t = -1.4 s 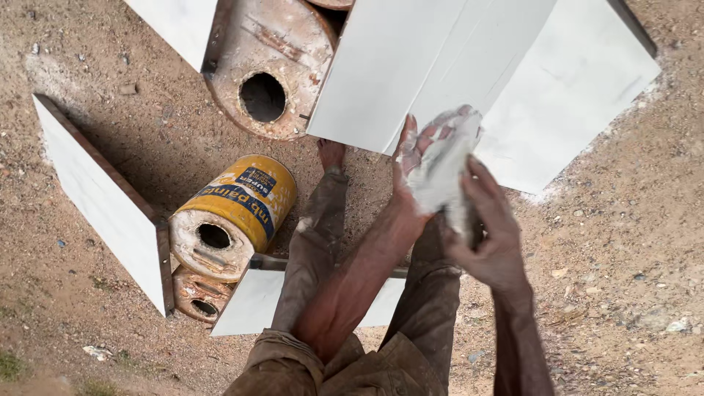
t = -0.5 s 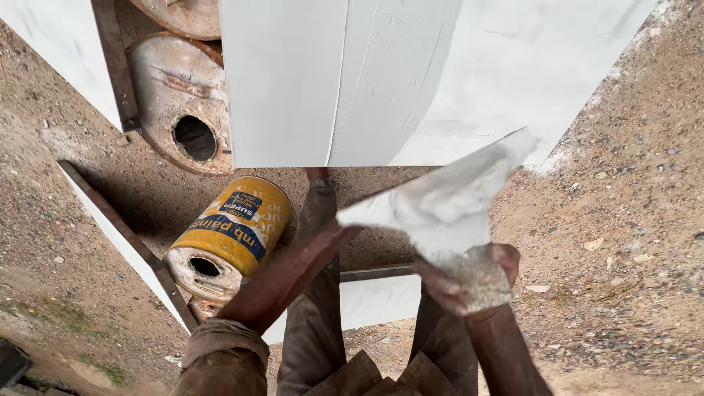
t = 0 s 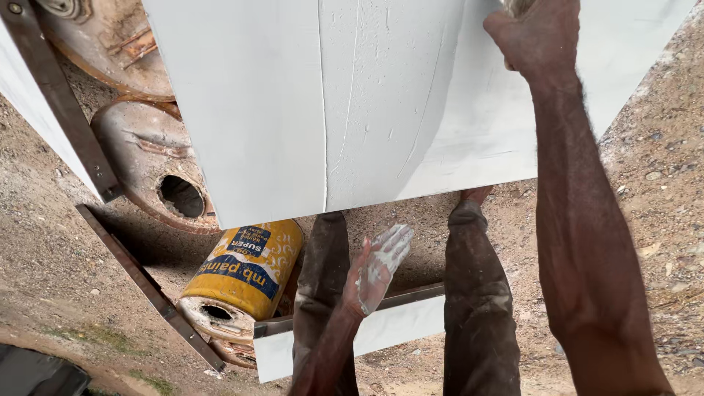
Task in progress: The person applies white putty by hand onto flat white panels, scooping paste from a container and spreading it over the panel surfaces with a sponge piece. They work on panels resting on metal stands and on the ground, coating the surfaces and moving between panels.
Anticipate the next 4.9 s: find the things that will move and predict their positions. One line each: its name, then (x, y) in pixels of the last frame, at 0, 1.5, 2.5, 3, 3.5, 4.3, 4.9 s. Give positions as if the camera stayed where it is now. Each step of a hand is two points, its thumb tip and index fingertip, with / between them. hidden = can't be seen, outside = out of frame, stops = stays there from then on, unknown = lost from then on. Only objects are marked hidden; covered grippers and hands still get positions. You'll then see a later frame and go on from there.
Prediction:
T-shaped putty scraper: (515, 7) (423, 179) (399, 256) outside outside (362, 43) (353, 255)
left hand: (365, 240)/(395, 227) (333, 255)/(354, 242) (296, 208)/(358, 172) (300, 243)/(339, 226) (303, 264)/(339, 252) (286, 262)/(324, 249) (256, 284)/(292, 260)
right hand: (500, 19)/(509, 10) (401, 207)/(437, 180) (403, 303)/(404, 250) (348, 11)/outside outside (347, 7)/outside (355, 281)/(362, 245)

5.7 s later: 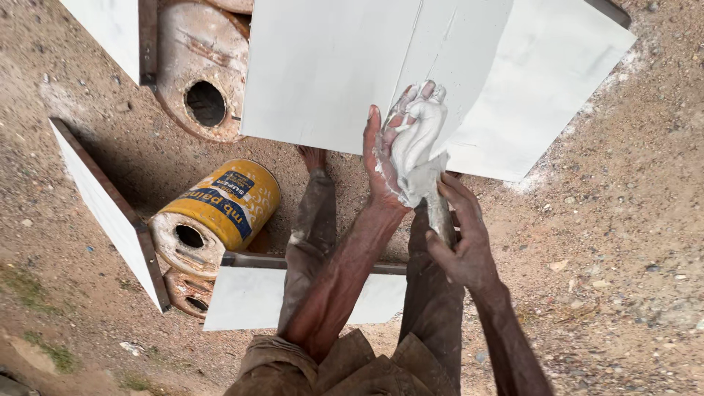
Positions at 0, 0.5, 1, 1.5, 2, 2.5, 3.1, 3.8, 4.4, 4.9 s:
T-shaped putty scraper: (433, 192) (551, 209) (515, 200) (435, 248) (537, 169) (529, 45) (505, 74) (443, 157) (419, 205) (447, 221)
left hand: (379, 112)/(424, 102) (420, 140)/(493, 135) (461, 113)/(469, 101) (426, 93)/(498, 83) (423, 105)/(460, 119) (408, 188)/(427, 192) (416, 178)/(435, 184) (371, 190)/(374, 186) (385, 179)/(404, 187) (376, 157)/(416, 148)
right hand: (432, 233)/(441, 184) (574, 241)/(549, 201) (525, 227)/(506, 188) (481, 266)/(416, 239) (561, 197)/(527, 192) (517, 42)/(518, 45) (506, 38)/(516, 36) (422, 174)/(450, 153) (415, 233)/(426, 196) (452, 250)/(451, 222)

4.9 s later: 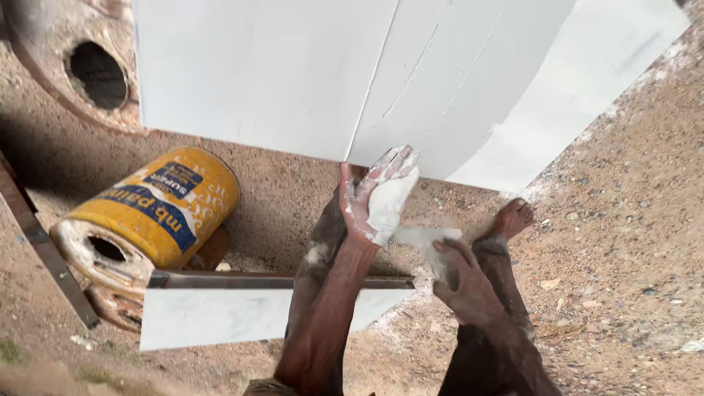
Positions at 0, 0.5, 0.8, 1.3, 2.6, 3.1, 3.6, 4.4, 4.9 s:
T-shaped putty scraper: (433, 249) (501, 172) outside outside (497, 235) (505, 239) (580, 242) (570, 167) (554, 86)
left hand: (349, 167)/(402, 156) (375, 164)/(424, 180) (380, 154)/(411, 163) (379, 146)/(411, 157) (387, 157)/(432, 167) (439, 148)/(487, 134) (461, 176)/(555, 197) (414, 129)/(459, 134) (405, 192)/(420, 210)
right hand: (438, 286)/(438, 249) (492, 190)/(501, 167) outside outside (515, 279)/(479, 230) (493, 290)/(517, 233) (612, 289)/(584, 235) (568, 194)/(562, 160) (554, 30)/(556, 52)

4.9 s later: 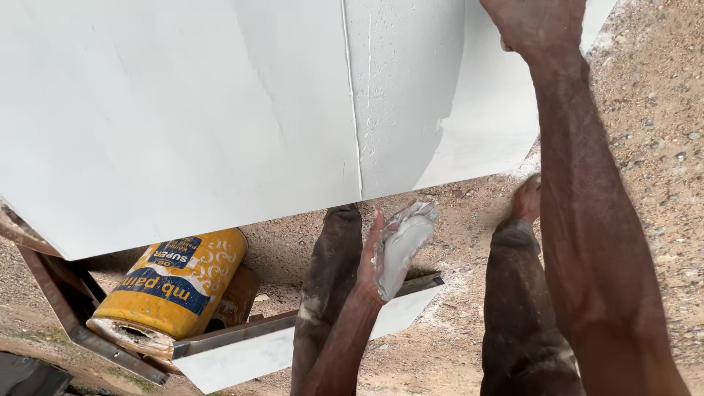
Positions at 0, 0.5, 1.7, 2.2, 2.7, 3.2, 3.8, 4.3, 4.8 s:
T-shaped putty scraper: (505, 44) hidden (429, 232) (457, 308) (558, 55) (546, 44) (529, 30) (476, 158) (433, 220)
left hand: (371, 215)/(400, 223) (362, 215)/(392, 221) (337, 219)/(368, 202) (406, 248)/(432, 228) (413, 206)/(421, 191) (415, 203)/(421, 193) (416, 207)/(425, 194) (403, 229)/(410, 212) (352, 214)/(357, 201)

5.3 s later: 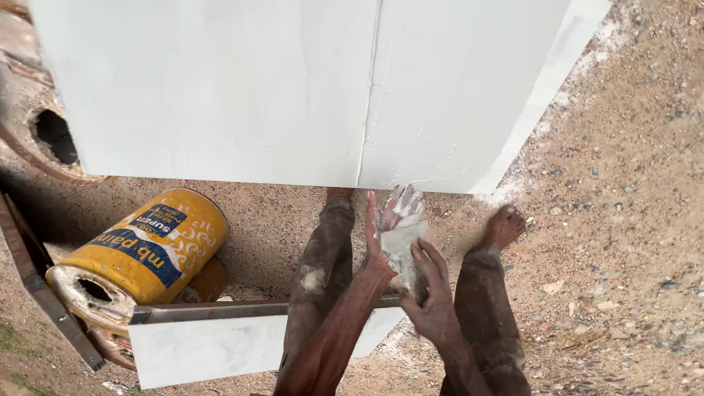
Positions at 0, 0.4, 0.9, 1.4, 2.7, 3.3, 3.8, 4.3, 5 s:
T-shaped putty scraper: (405, 253) (431, 113) outside (560, 1) (419, 19) (388, 230) (506, 247) (542, 251) (565, 111)
left hand: (368, 198)/(408, 189) (366, 168)/(396, 165) (371, 166)/(402, 160) (381, 169)/(405, 169) (366, 170)/(396, 169) (290, 220)/(307, 205) (437, 182)/(489, 181) (450, 178)/(494, 188) (398, 199)/(414, 193)
right hand: (406, 295)/(416, 247) (429, 156)/(440, 93) outside (532, 42)/outside (406, 35)/(425, 5) (386, 262)/(396, 229) (496, 301)/(512, 242) (543, 289)/(542, 237) (555, 145)/(578, 103)

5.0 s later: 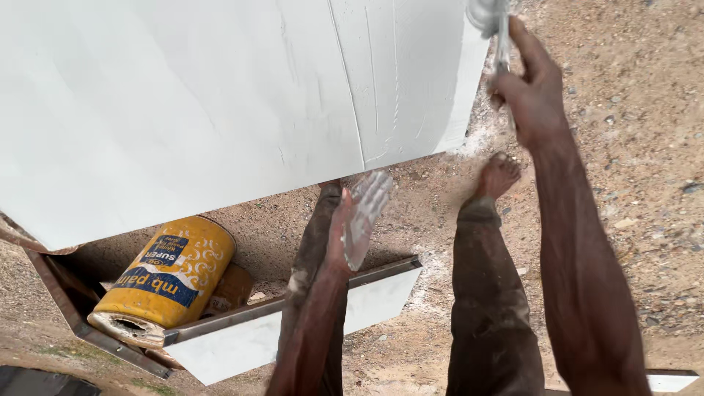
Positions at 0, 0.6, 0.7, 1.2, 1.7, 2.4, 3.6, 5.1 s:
T-shaped putty scraper: (500, 38) (458, 78) (466, 67) (459, 62) outside outside (461, 54) (375, 235)
left hand: (343, 189)/(369, 172) (378, 192)/(399, 185) (378, 192)/(398, 187) (378, 190)/(400, 187) (375, 190)/(394, 185) (377, 176)/(399, 168) (380, 195)/(399, 192) (337, 178)/(385, 167)
right hand: (497, 83)/(515, 24) (451, 118)/(468, 72) (461, 110)/(476, 62) (456, 104)/(471, 61) outside (469, 40)/outside (456, 81)/(468, 49) (389, 279)/(382, 231)

